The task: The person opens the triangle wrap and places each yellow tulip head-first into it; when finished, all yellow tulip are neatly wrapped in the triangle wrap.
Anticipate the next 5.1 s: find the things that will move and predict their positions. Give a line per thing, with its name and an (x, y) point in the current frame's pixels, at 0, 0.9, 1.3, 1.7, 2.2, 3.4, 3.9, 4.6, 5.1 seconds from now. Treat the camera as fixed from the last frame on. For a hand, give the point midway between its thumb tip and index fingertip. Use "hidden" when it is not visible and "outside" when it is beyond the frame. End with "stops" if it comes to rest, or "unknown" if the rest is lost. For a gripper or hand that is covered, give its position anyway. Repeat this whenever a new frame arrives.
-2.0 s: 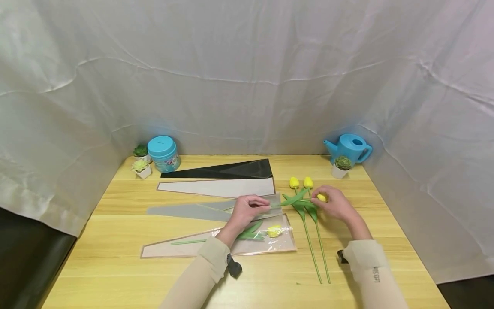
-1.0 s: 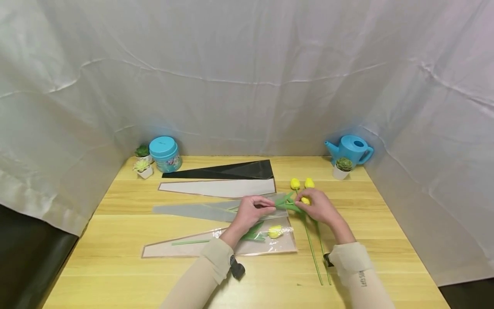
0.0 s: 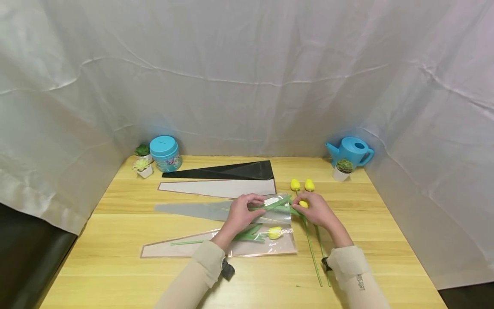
yellow tulip: (263, 208) (258, 208) (258, 208) (256, 209) (255, 209) (248, 210) (244, 211) (239, 212) (238, 212)
right hand: (294, 206) (290, 206) (291, 203) (299, 202) (300, 203) (294, 204) (291, 206) (286, 208) (284, 208)

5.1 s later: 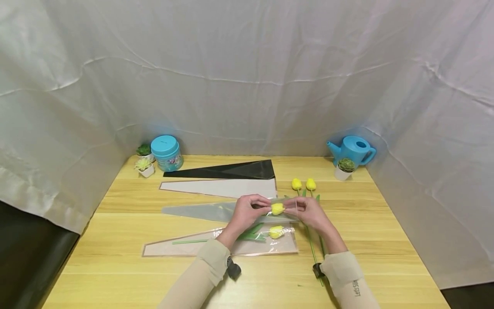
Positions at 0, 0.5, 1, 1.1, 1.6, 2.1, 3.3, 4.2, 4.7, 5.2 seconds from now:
gray triangular flower wrap: (235, 211) (235, 211) (228, 212) (226, 211) (221, 211) (221, 212) (225, 215) stops
yellow tulip: (239, 211) (236, 211) (230, 212) (228, 211) (224, 211) (224, 212) (228, 215) stops
left hand: (273, 206) (271, 205) (265, 203) (263, 203) (260, 205) (255, 205) (258, 210) (258, 199) (258, 187) (258, 191)
right hand: (285, 208) (294, 204) (311, 204) (315, 205) (328, 215) (325, 226) (320, 229) stops

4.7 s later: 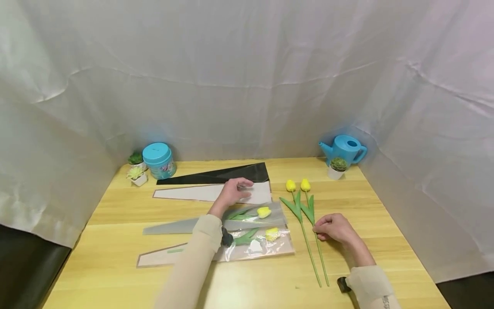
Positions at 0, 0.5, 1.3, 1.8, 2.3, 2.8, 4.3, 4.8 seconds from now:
yellow tulip: (315, 230) (315, 230) (315, 230) (315, 230) (315, 230) (318, 228) (317, 205) (316, 185)
right hand: (316, 230) (316, 230) (316, 229) (316, 229) (316, 229) (319, 226) (319, 199) (317, 185)

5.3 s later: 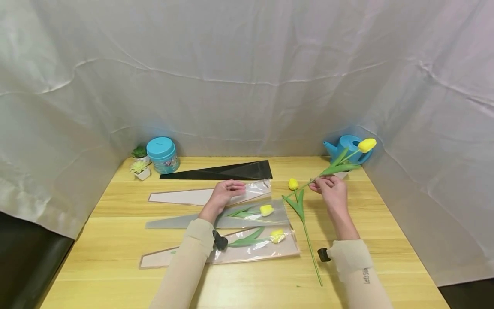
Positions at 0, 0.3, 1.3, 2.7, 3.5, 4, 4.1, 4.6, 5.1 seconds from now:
yellow tulip: (320, 177) (323, 173) (296, 180) (278, 188) (277, 194) (277, 194) (277, 194) (277, 192) (274, 191)
right hand: (317, 178) (319, 173) (291, 181) (275, 190) (315, 176) (310, 186) (309, 187) (310, 186) (306, 183)

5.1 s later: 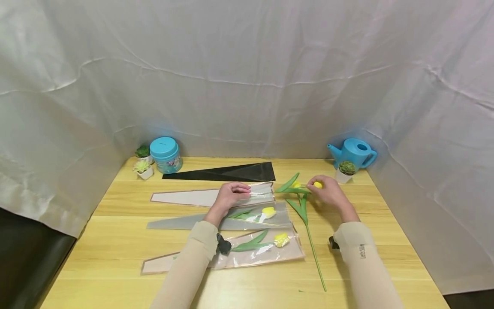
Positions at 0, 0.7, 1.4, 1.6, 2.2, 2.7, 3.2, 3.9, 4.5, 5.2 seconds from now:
white triangular wrap with pink border: (220, 197) (222, 196) (226, 196) stops
yellow tulip: (276, 193) (272, 192) (260, 194) (257, 194) (251, 194) (252, 196) (250, 199) (249, 199) (244, 198) (238, 199)
left hand: (252, 192) (254, 191) (258, 191) (259, 190) stops
right hand: (310, 186) (305, 187) (293, 187) (289, 188) (284, 189) (286, 190) (295, 194) (295, 194) (289, 191) (284, 192)

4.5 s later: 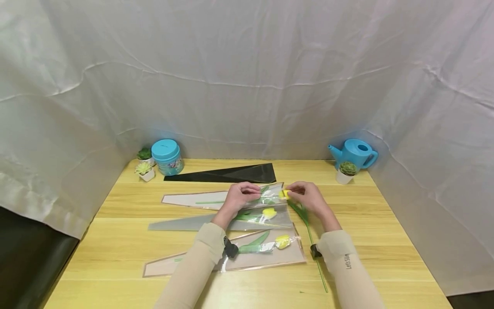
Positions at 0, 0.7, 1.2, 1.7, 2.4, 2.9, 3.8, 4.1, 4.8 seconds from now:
yellow tulip: (245, 199) (239, 200) (237, 201) (235, 201) (233, 202) (231, 202) stops
left hand: (262, 193) (262, 193) (263, 193) (264, 193) (264, 193) (262, 195) (259, 191) (259, 189) (249, 167)
right hand: (289, 192) (284, 193) (283, 194) (280, 194) (281, 195) (285, 193) (285, 194) (290, 193) (314, 211)

